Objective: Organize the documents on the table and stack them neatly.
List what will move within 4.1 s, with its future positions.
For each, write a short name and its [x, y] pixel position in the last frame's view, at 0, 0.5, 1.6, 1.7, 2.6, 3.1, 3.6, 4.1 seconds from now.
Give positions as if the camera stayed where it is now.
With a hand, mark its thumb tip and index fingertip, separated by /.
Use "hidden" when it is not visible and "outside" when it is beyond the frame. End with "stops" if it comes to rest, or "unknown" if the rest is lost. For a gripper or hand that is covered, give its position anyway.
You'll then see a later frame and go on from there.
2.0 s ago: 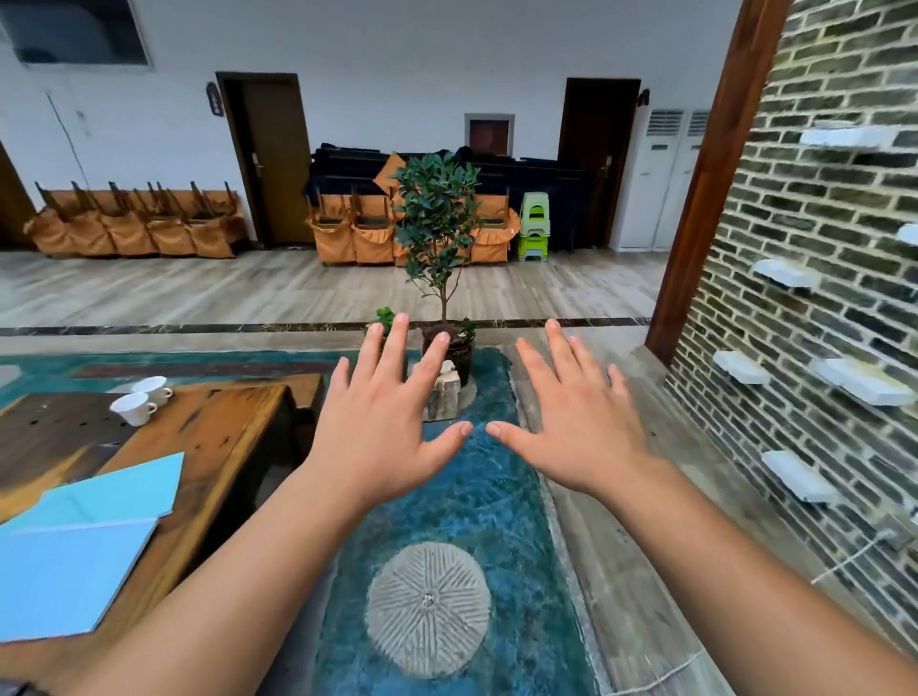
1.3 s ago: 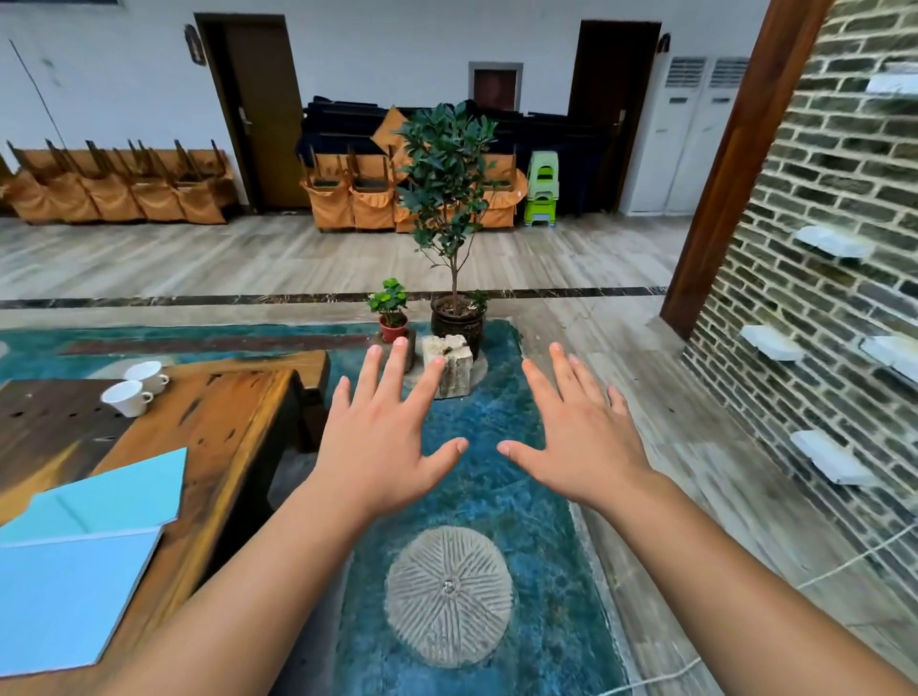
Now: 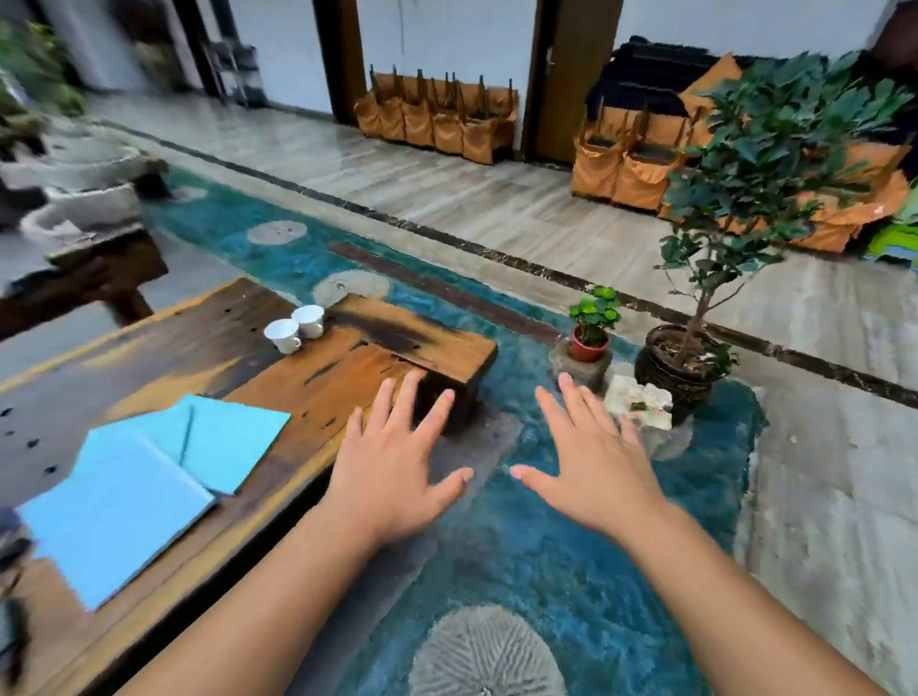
light blue bound booklet: [115, 517] [115, 517] [115, 517] [115, 517] [87, 519] [113, 474] [120, 501] [151, 517]
left hand: [470, 468]/[448, 387] [217, 502]/[167, 451] [156, 480]/[116, 469] [156, 486]/[117, 479] [138, 478]/[124, 496] [65, 472]/[78, 462] [72, 482]/[90, 468] [94, 538]/[91, 527]
right hand: [510, 461]/[540, 381] [256, 485]/[254, 411] [181, 464]/[178, 438] [182, 463]/[184, 439] [128, 451]/[119, 479] [123, 442]/[143, 440] [144, 474]/[166, 485] [163, 480]/[163, 481]

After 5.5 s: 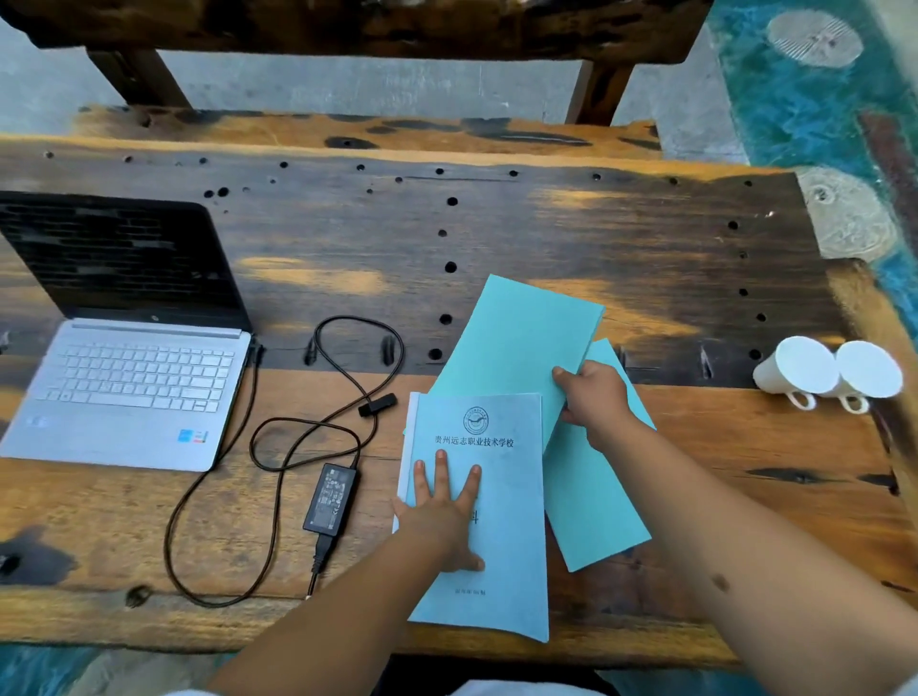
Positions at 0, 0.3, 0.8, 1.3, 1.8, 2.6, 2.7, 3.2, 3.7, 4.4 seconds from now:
teal booklet: [514, 354] [594, 343] [587, 436] [542, 468] [467, 518] [436, 526] stops
teal booklet: [591, 491] [591, 491] [591, 491] [591, 491] [591, 491] [592, 455] [588, 453] [596, 453] [619, 464] [663, 476]
left hand: [480, 564]/[473, 465] [512, 492]/[473, 435] [528, 480]/[557, 415] [480, 536]/[491, 467] [399, 550]/[405, 528] [515, 534]/[491, 489] [557, 530]/[541, 497] [595, 501]/[561, 479] [588, 535]/[570, 508] [661, 513]/[620, 468]
right hand: [556, 369]/[553, 376] [615, 307]/[610, 319] [636, 395]/[643, 376] [613, 506]/[601, 486] [526, 546]/[512, 528] [615, 526]/[639, 507] [640, 523]/[666, 502] [658, 524]/[677, 484] [676, 533]/[694, 525] [706, 533]/[688, 499]

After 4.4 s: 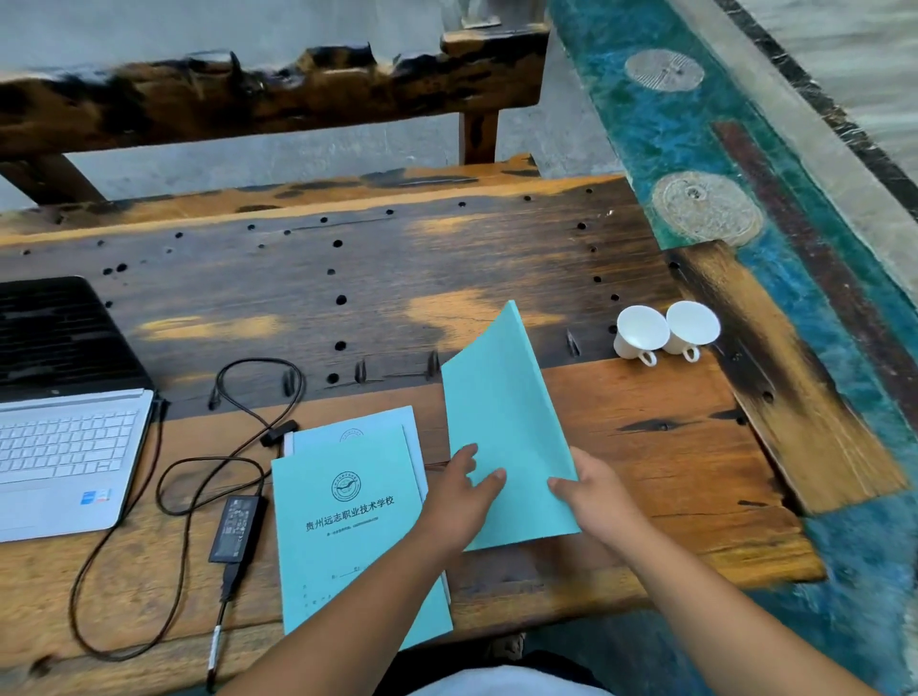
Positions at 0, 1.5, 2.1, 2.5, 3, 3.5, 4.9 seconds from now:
light blue bound booklet: [351, 429] [351, 429] [351, 429] [323, 414] [454, 367] [379, 433] hidden
teal booklet: [353, 531] [353, 531] [353, 531] [326, 646] [433, 402] [376, 455] hidden
teal booklet: [505, 435] [324, 550] [328, 554] [352, 543] [352, 498] [349, 514] [360, 443]
left hand: [502, 465]/[477, 438] [295, 573]/[297, 542] [301, 565]/[284, 528] [321, 534]/[307, 514] [281, 524]/[281, 482] [300, 525]/[299, 490] [312, 448]/[321, 449]
right hand: [551, 477]/[535, 452] [420, 550]/[409, 525] [415, 556]/[429, 525] [422, 554]/[437, 526] [446, 502]/[439, 473] [432, 509]/[431, 483] [414, 445]/[403, 432]

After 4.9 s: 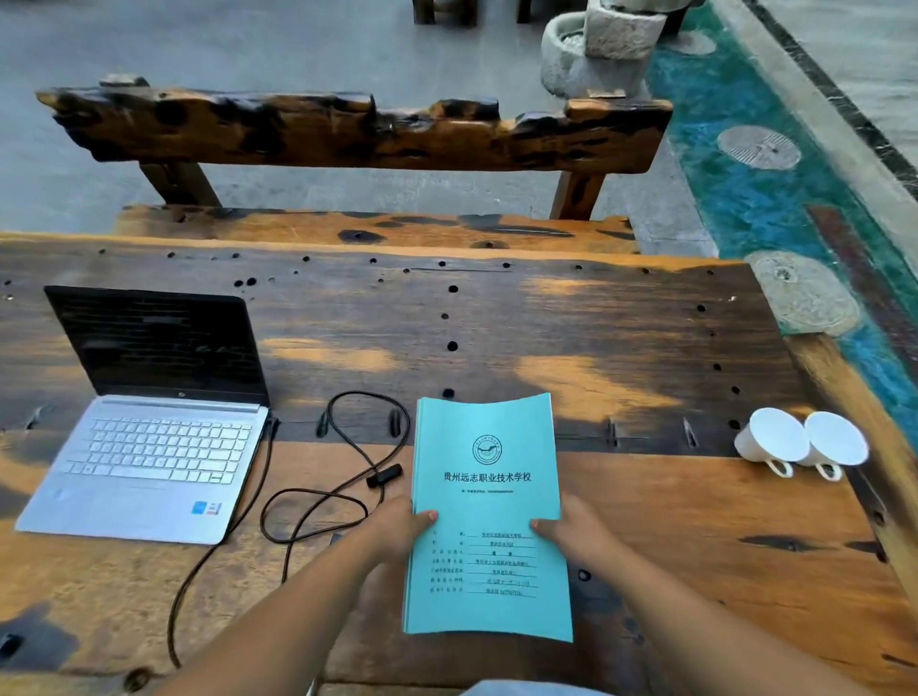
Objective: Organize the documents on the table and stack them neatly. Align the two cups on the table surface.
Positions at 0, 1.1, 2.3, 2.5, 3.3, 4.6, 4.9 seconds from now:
teal booklet: [486, 514] [472, 521] [466, 530] stops
left hand: [435, 508]/[437, 507] [403, 547]/[416, 524] [449, 493]/[424, 423] [453, 513]/[415, 416] [672, 643]/[678, 498] outside outside
right hand: [536, 525]/[524, 507] [517, 546]/[531, 522] [491, 502]/[533, 426] [495, 505]/[541, 411] [653, 651]/[760, 560] unknown

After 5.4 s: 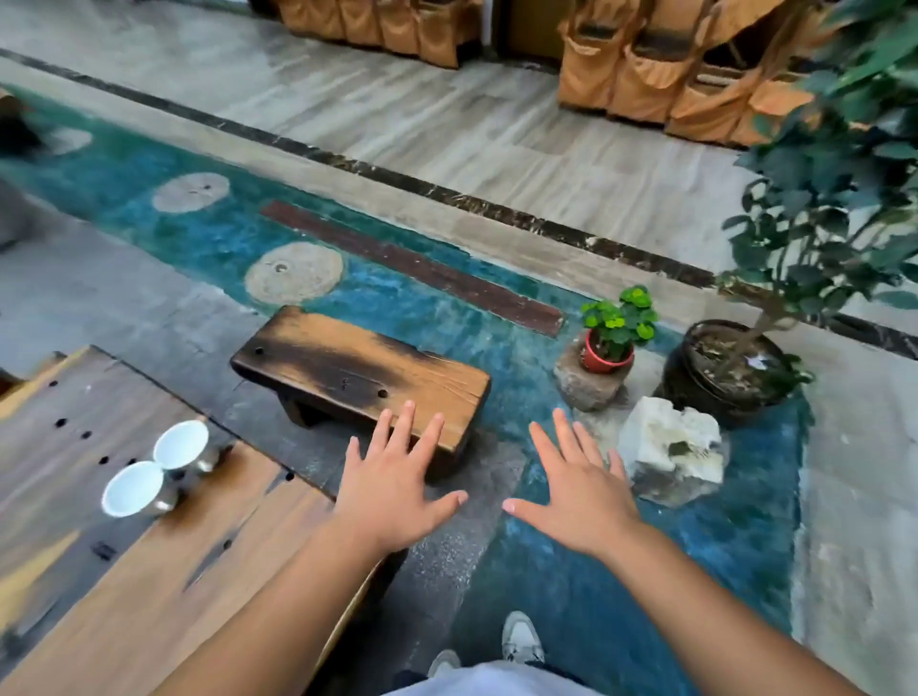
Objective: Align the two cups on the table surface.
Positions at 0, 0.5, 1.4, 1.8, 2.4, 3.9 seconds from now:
white cup with handle: [139, 491] [139, 491] [139, 491] [135, 495] [168, 500] [297, 602]
white cup with handle: [185, 448] [185, 448] [185, 448] [180, 450] [198, 457] [324, 547]
left hand: [462, 492]/[436, 410] [259, 598]/[173, 566] [133, 556]/[60, 534] [138, 500]/[72, 493] [165, 489]/[110, 485] [304, 607]/[246, 587]
right hand: [503, 499]/[532, 418] [320, 558]/[287, 473] [197, 527]/[179, 459] [164, 476]/[161, 425] [170, 476]/[164, 434] [310, 582]/[289, 527]

